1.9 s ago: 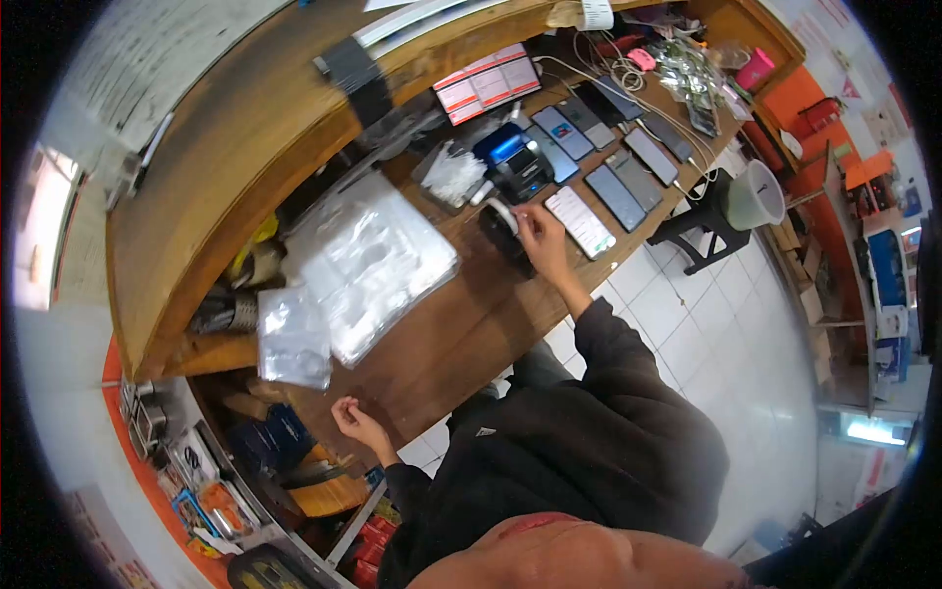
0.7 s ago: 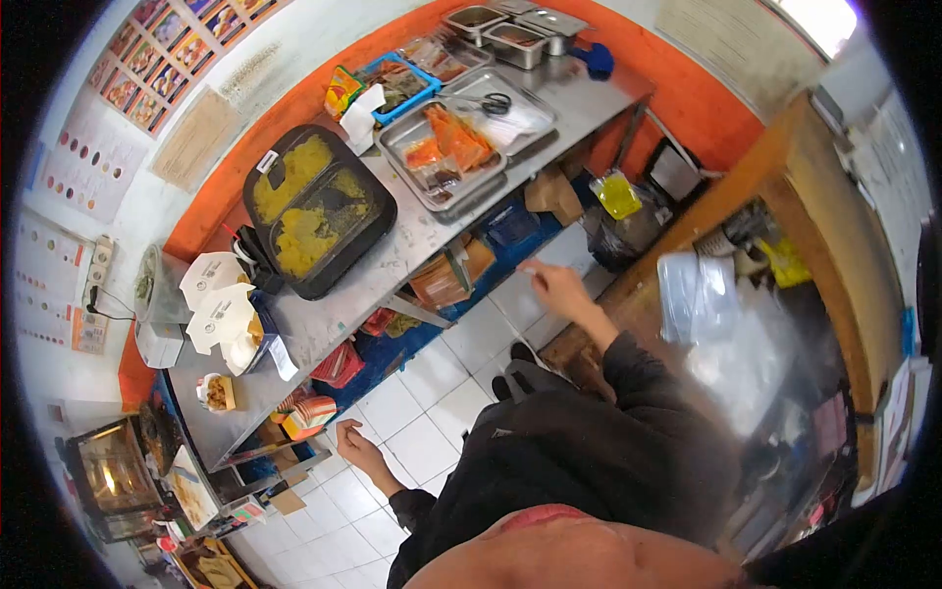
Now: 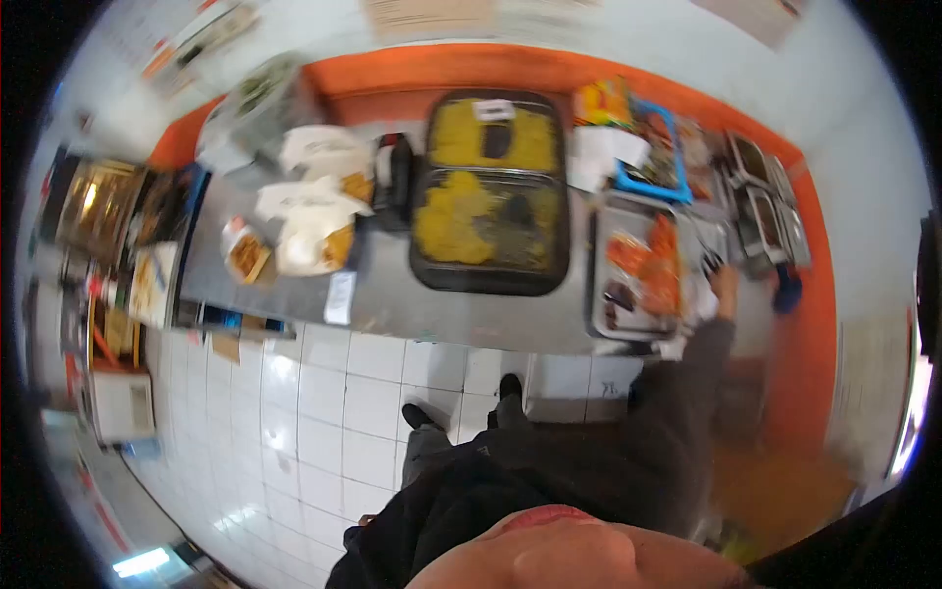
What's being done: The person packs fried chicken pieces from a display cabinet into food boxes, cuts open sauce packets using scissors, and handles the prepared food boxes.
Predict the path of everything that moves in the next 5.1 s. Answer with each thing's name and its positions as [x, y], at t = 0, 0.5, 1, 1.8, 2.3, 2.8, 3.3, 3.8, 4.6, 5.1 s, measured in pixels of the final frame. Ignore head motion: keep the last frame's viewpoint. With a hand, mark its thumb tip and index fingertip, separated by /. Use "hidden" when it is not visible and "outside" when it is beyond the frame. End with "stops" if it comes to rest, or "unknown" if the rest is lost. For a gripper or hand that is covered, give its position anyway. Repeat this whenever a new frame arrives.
black-handled scissors: [711, 264] hidden hidden [95, 360] [93, 331] [116, 329] hidden hidden [78, 322] [75, 324]
yellow sauce pouch: hidden hidden hidden hidden hidden hidden [109, 294] [101, 302] [64, 337] [57, 335]
left hand: [363, 513]/[368, 505] [334, 492]/[335, 484] [198, 434]/[197, 430] [151, 425]/[153, 424] [126, 374]/[127, 371] [119, 303]/[117, 299] [123, 283]/[121, 281] [113, 294]/[112, 291] [85, 337]/[87, 337] [78, 334]/[79, 335]
right hand: [709, 272]/[714, 267] [486, 235]/[500, 236] [122, 293]/[122, 283] [101, 363]/[103, 362] [98, 333]/[99, 330] [122, 333]/[123, 328] [135, 332]/[136, 328] [136, 330]/[136, 326] [83, 327]/[83, 320] [78, 324]/[79, 318]

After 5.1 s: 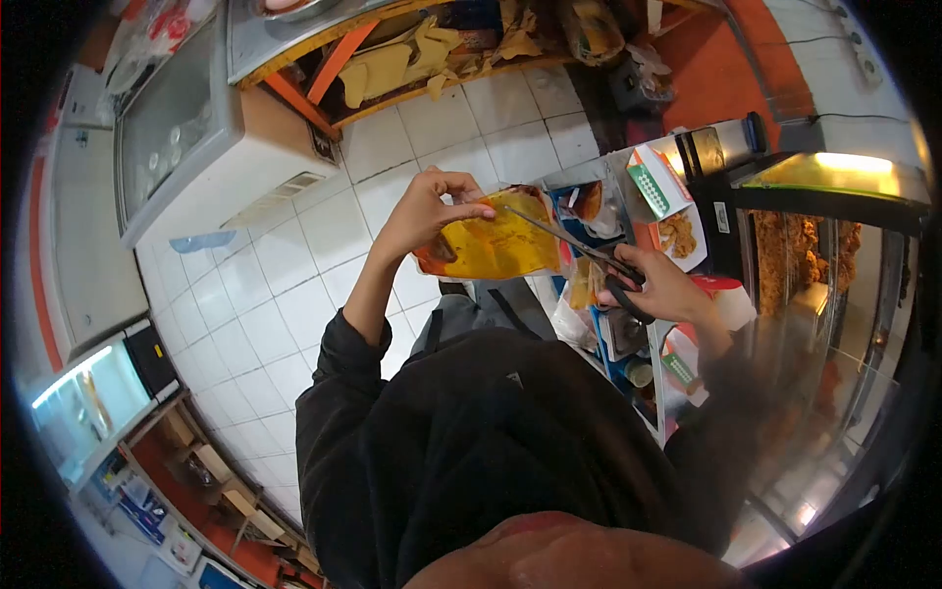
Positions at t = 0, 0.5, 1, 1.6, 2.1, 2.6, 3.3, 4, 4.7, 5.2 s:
black-handled scissors: [592, 255] [632, 98] [670, 23] [706, 18] [734, 55] [676, 97] [667, 85] [536, 111] [574, 177] [692, 252]
yellow sauce pouch: [493, 240] [533, 70] [598, 2] outside [685, 29] [676, 61] [654, 68] stops
red sauce pouch: [584, 200] hidden hidden hidden hidden hidden hidden [591, 182] [597, 126] [650, 166]
left hand: [492, 212]/[479, 208] [546, 32]/[538, 27] outside outside [684, 17]/[678, 19] [674, 57]/[671, 59] [584, 75]/[580, 79] [605, 152]/[620, 153] [611, 103]/[618, 107] [713, 129]/[692, 132]
right hand: [602, 296]/[623, 275] [633, 115]/[641, 121] [669, 23]/[682, 49] [702, 9]/[707, 34] [727, 45]/[733, 69] [671, 85]/[666, 95] [659, 73]/[656, 79] [523, 112]/[537, 122] [561, 156]/[566, 164] [672, 208]/[678, 215]

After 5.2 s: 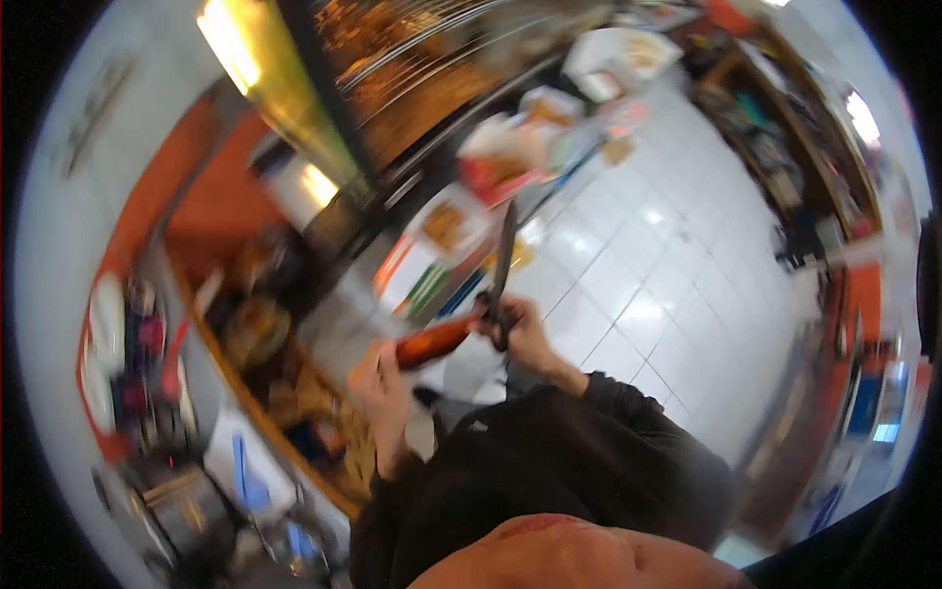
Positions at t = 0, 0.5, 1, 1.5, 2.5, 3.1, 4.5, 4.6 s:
black-handled scissors: [499, 287] [695, 247] [698, 219] [626, 175] [250, 345] [192, 245] [211, 270] [254, 299]
red sauce pouch: [433, 343] [646, 266] [655, 236] [563, 244] [202, 383] [161, 269] [158, 318] [173, 340]
left hand: [385, 344]/[394, 348] [622, 264]/[618, 252] [630, 236]/[624, 219] [561, 248]/[539, 242] [193, 373]/[194, 363] [159, 264]/[163, 263] [146, 306]/[148, 309] [162, 326]/[161, 328]
right hand: [474, 331]/[474, 317] [690, 267]/[687, 265] [688, 229]/[685, 226] [605, 196]/[610, 196] [244, 384]/[264, 354] [180, 261]/[201, 247] [210, 293]/[215, 277] [254, 329]/[259, 304]

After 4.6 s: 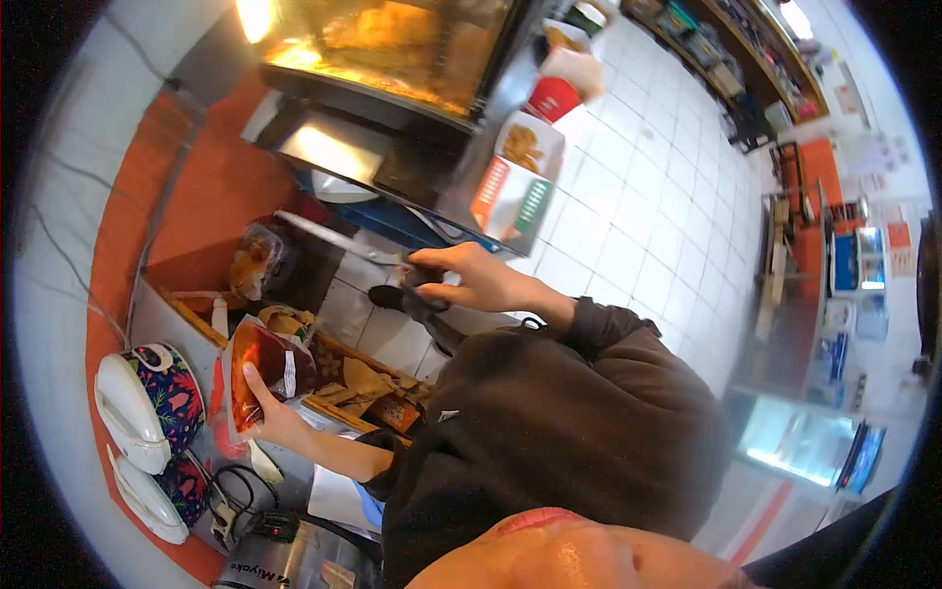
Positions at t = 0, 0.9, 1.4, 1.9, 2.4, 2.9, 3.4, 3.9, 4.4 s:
black-handled scissors: [386, 262] [659, 199] [603, 72] [595, 58] stops
red sauce pouch: [265, 375] [640, 211] [655, 135] [668, 53] outside outside [617, 9] [613, 24] [600, 35]
left hand: [245, 364]/[235, 370] [640, 198]/[624, 186] [658, 134]/[652, 129] [672, 50]/[664, 45] outside outside [653, 4]/[654, 2] [624, 30]/[585, 32] [609, 37]/[586, 41]
right hand: [421, 292]/[410, 261] [680, 212]/[682, 205] [619, 81]/[623, 79] [640, 58]/[639, 41] [619, 24]/[613, 1] [622, 6]/outside [617, 8]/[609, 5] [612, 7]/[608, 8] [593, 18]/[590, 21]

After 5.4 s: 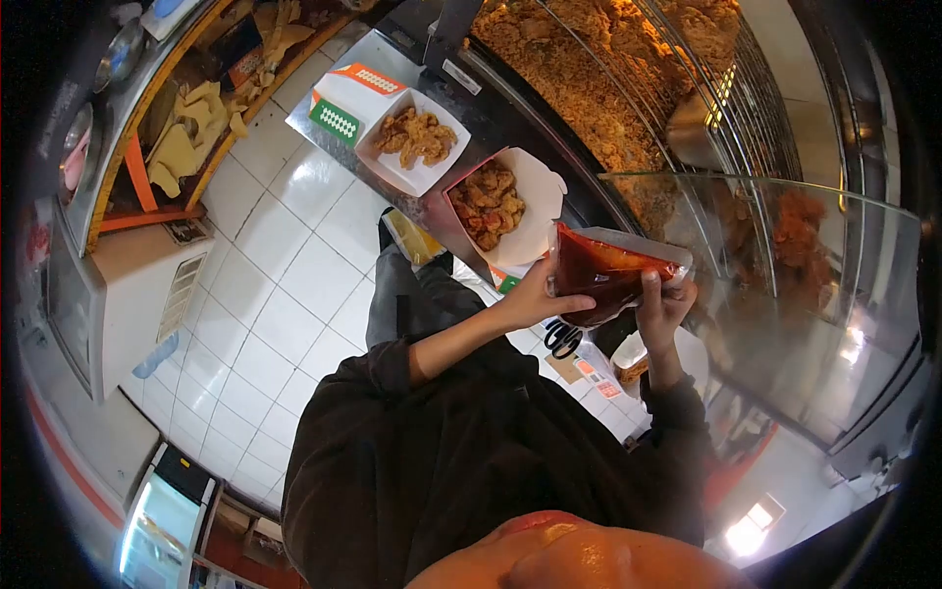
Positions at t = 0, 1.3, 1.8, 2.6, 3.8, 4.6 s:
red sauce pouch: [611, 274] [610, 249] [611, 249] [643, 250] [634, 270] [600, 272]
red carton of chicken bites: [500, 205] [500, 205] [500, 205] [500, 205] [468, 271] [462, 257]
left hand: [593, 305]/[587, 251] [584, 277]/[584, 241] [583, 277]/[579, 238] [477, 284]/[446, 242] [444, 280]/[415, 227] [432, 293]/[402, 211]
right hand: [645, 268]/[636, 264] [648, 238]/[637, 233] [657, 242]/[644, 236] [703, 284]/[697, 261] [688, 294]/[675, 294] [637, 278]/[630, 272]

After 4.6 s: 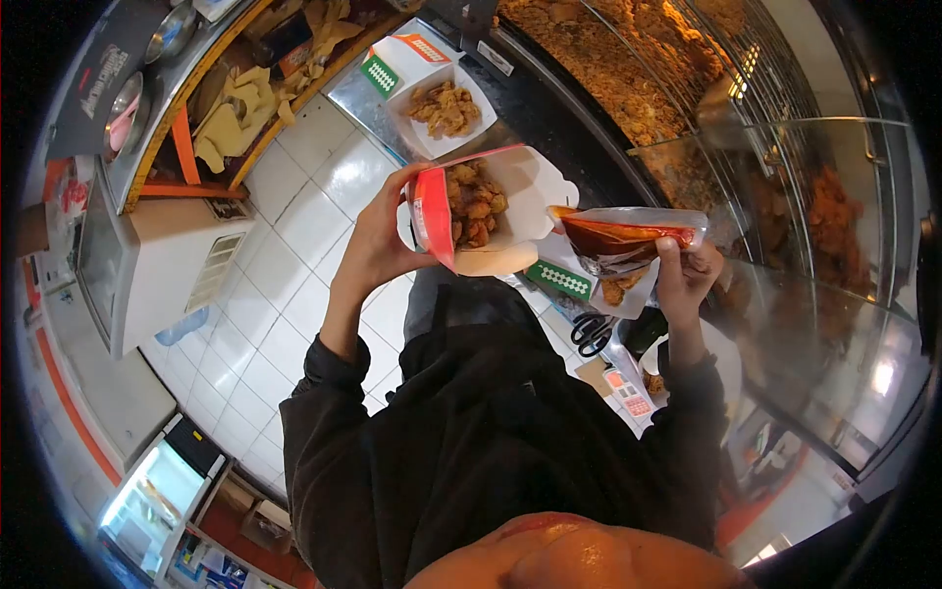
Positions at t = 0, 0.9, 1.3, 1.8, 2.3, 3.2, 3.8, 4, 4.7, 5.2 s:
red sauce pouch: [626, 239] [577, 144] [569, 139] [575, 149] [578, 143] [589, 166] [589, 166] [589, 166] [589, 166] hidden
red carton of chicken bites: [480, 211] [416, 231] [438, 222] [477, 204] [493, 188] [490, 156] stops
white, green and orange chicken box: [596, 280] [596, 280] [596, 280] [596, 280] [596, 280] [596, 280] [613, 259] [616, 261] [640, 318] [670, 361]
white box of rice and chicken: [659, 375] [659, 375] [659, 375] [659, 375] [659, 375] [659, 375] [674, 367] [677, 374] [670, 452] [684, 480]
left hand: [449, 253]/[424, 163] [435, 274]/[392, 234] [449, 263]/[397, 215] [484, 235]/[428, 191] [497, 224]/[446, 179] [503, 316]/[479, 272] [595, 282]/[586, 267] [602, 274]/[595, 268] [616, 331]/[607, 333] [649, 382]/[643, 375]
right hand: [663, 241]/[656, 236] [617, 151]/[608, 146] [611, 153]/[607, 145] [616, 168]/[620, 162] [614, 171]/[625, 161] [655, 468]/[656, 463] [680, 384]/[677, 380] [688, 394]/[682, 390] [658, 478]/[650, 470] [670, 502]/[664, 495]

